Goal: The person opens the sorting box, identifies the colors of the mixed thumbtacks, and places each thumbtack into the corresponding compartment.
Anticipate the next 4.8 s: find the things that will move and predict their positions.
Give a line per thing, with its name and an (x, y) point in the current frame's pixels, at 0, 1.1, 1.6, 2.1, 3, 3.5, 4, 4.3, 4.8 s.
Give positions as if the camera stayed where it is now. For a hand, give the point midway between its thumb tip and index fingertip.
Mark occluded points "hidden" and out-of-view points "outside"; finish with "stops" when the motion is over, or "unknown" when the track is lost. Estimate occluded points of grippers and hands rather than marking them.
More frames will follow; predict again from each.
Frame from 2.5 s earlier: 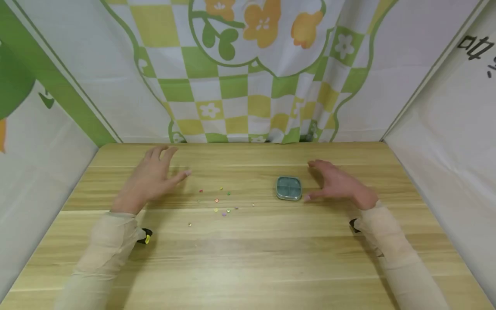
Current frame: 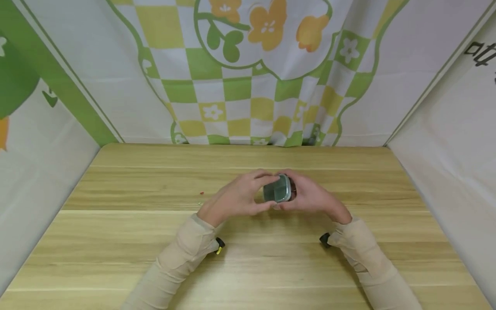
green sorting box with clear lid: (278, 189) (276, 193) (271, 193) (269, 195) (269, 194) (285, 191) stops
left hand: (269, 190) (263, 186) (256, 175) (256, 171) (255, 173) (253, 173) (247, 170) (259, 187) (270, 207)
right hand: (268, 190) (266, 196) (263, 194) (260, 196) (262, 189) (277, 189) (280, 184) (284, 177) (287, 178)

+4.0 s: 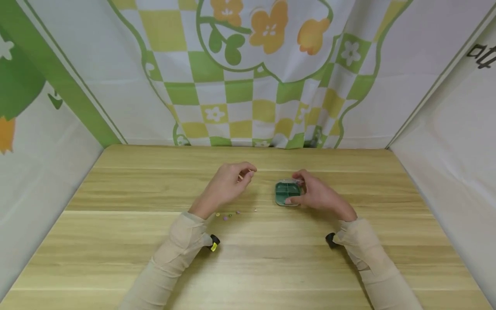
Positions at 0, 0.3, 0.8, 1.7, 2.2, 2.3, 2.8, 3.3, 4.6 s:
left hand: (248, 172) (260, 189) (272, 209) (272, 208) (271, 204) (267, 199) (239, 177) (208, 180) (200, 194)
right hand: (282, 186) (285, 179) (289, 180) (286, 197) stops

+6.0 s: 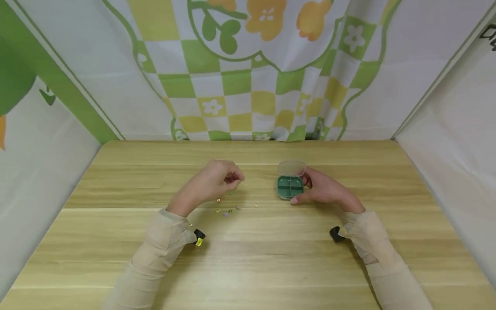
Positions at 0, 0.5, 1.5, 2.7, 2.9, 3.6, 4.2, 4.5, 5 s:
red thumbtack: (242, 180) (267, 188) hidden hidden hidden (288, 182) stops
left hand: (234, 182) (260, 188) (274, 181) (279, 181) (279, 181) (262, 178) (234, 179) (223, 182) (211, 196)

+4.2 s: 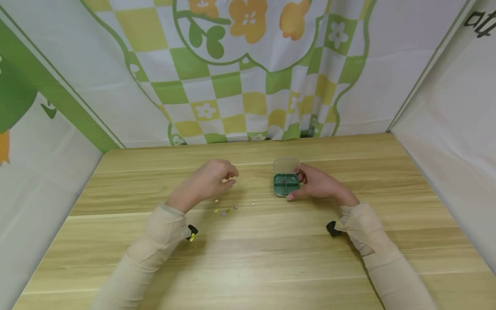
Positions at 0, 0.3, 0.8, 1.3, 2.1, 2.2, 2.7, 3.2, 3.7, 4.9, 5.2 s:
shiny copper-red thumbtack: (216, 201) (216, 201) (216, 201) (216, 201) (219, 201) (219, 201) (218, 199) (215, 199) (215, 197) (225, 189) (230, 186)
left hand: (230, 179) (219, 183) (209, 197) (212, 200) (214, 201) (213, 201) (211, 200) (208, 199) (208, 198) (219, 191) (222, 189)

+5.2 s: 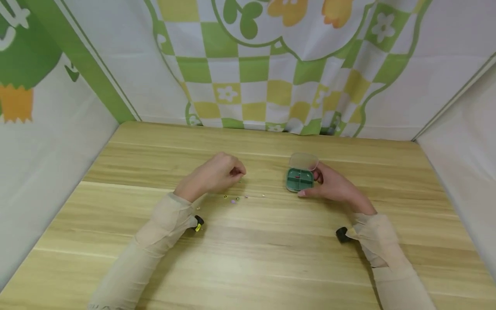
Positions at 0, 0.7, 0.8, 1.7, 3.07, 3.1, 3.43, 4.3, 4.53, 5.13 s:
shiny copper-red thumbtack: (243, 174) (257, 172) (261, 173) (293, 172) hidden hidden hidden (292, 173) stops
left hand: (234, 176) (249, 175) (252, 174) (284, 174) (289, 172) (289, 172) (288, 172) (271, 176) (261, 179) (239, 193)

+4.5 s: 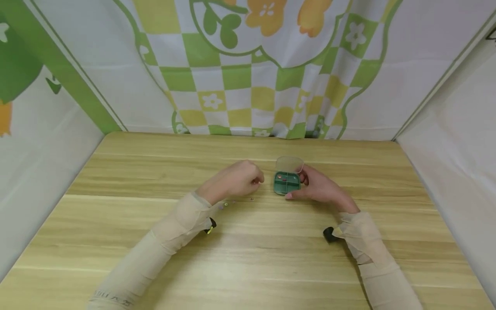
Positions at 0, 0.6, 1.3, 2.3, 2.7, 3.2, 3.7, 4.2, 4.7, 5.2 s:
purple-pink thumbtack: hidden hidden (235, 200) (239, 195) (243, 192) (255, 187) (275, 179) hidden hidden hidden
left hand: (249, 184) (227, 199) (223, 200) (227, 196) (230, 193) (246, 188) (266, 183) (281, 176) (286, 173) (286, 173)

